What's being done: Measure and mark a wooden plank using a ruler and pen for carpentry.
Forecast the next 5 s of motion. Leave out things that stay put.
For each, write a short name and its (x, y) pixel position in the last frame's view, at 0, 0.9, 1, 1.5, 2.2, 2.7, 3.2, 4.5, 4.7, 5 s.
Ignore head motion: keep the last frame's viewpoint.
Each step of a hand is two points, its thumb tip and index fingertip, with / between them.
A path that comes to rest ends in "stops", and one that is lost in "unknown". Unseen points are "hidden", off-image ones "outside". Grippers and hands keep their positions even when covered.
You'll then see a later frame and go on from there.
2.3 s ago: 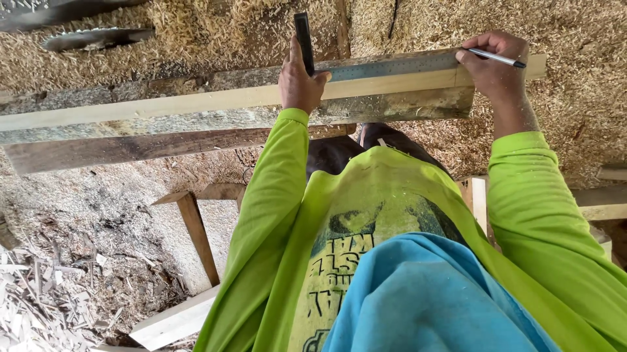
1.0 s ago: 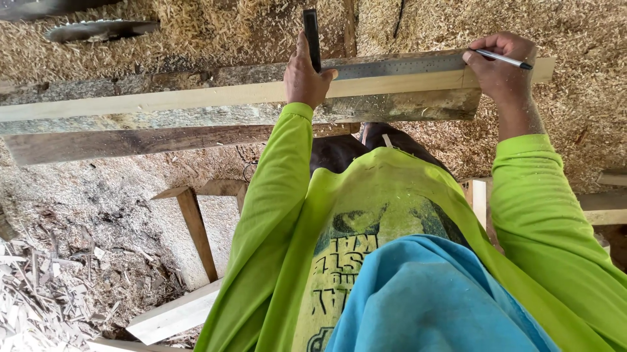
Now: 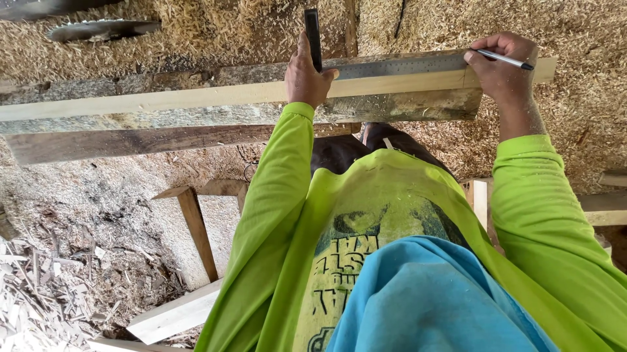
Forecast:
white pen with black ends: (504, 59) (502, 60) (502, 60) (502, 59) (502, 60) (502, 60) (501, 63) (499, 61) (565, 61) (612, 100)
right hand: (470, 52)/(473, 49) (469, 54)/(473, 47) (469, 53)/(473, 46) (469, 53)/(473, 46) (468, 50)/(473, 48) (468, 53)/(473, 48) (467, 50)/(472, 49) (464, 54)/(470, 50) (532, 24)/(529, 27) (611, 57)/(604, 58)

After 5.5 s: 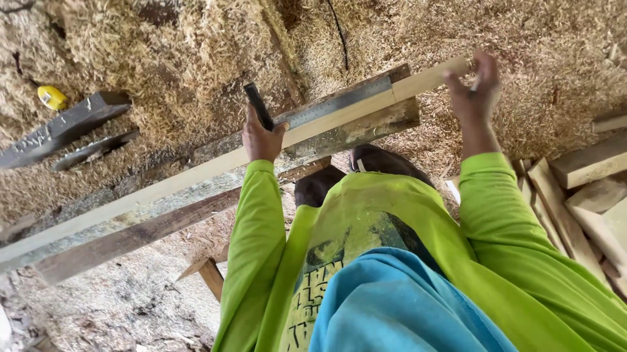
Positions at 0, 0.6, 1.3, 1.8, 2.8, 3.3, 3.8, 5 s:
metal try square with black handle: (321, 109) (304, 114) (309, 100) (313, 96) (285, 97) (504, 150) (476, 283) (467, 121)
white pen with black ends: (474, 86) hidden hidden (403, 241) (436, 216) (455, 201) hidden (475, 181)
left hand: (287, 125)/(252, 100) (276, 134)/(247, 110) (283, 120)/(244, 98) (286, 116)/(249, 96) (229, 125)/(232, 119) (413, 177)/(420, 173) (357, 202)/(352, 185) (365, 216)/(363, 207)
right hand: (451, 68)/(475, 50) (441, 114)/(459, 109) (414, 212)/(424, 214) (401, 237)/(407, 238) (432, 222)/(431, 220) (445, 188)/(434, 178) (437, 276)/(430, 274) (440, 163)/(433, 159)

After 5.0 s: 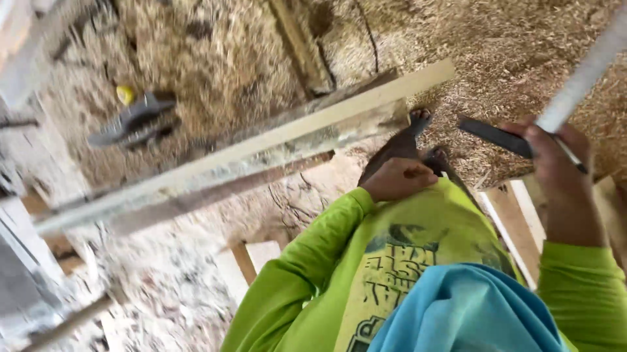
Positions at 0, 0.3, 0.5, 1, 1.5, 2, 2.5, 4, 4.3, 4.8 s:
metal try square with black handle: (576, 88) (453, 70) (439, 101) (372, 91) (364, 78) (365, 77) (363, 78) (367, 79) stops
white pen with black ends: (568, 153) (448, 143) (479, 116) (471, 69) (457, 64) (456, 64) (457, 64) (465, 60) (468, 56) (467, 63)
left hand: (432, 178)/(429, 174) (394, 134)/(403, 130) (360, 134)/(364, 131) (328, 104)/(306, 86) (324, 89)/(296, 59) (325, 90)/(293, 61) (325, 89)/(295, 59) (326, 89)/(297, 61) stops
right hand: (532, 130)/(525, 127) (418, 124)/(408, 119) (441, 97)/(433, 96) (445, 58)/(454, 47) (441, 51)/(445, 56) (440, 55)/(441, 55) (440, 55)/(442, 53) (443, 56)/(443, 51) (441, 54)/(444, 49) (445, 59)/(447, 51)

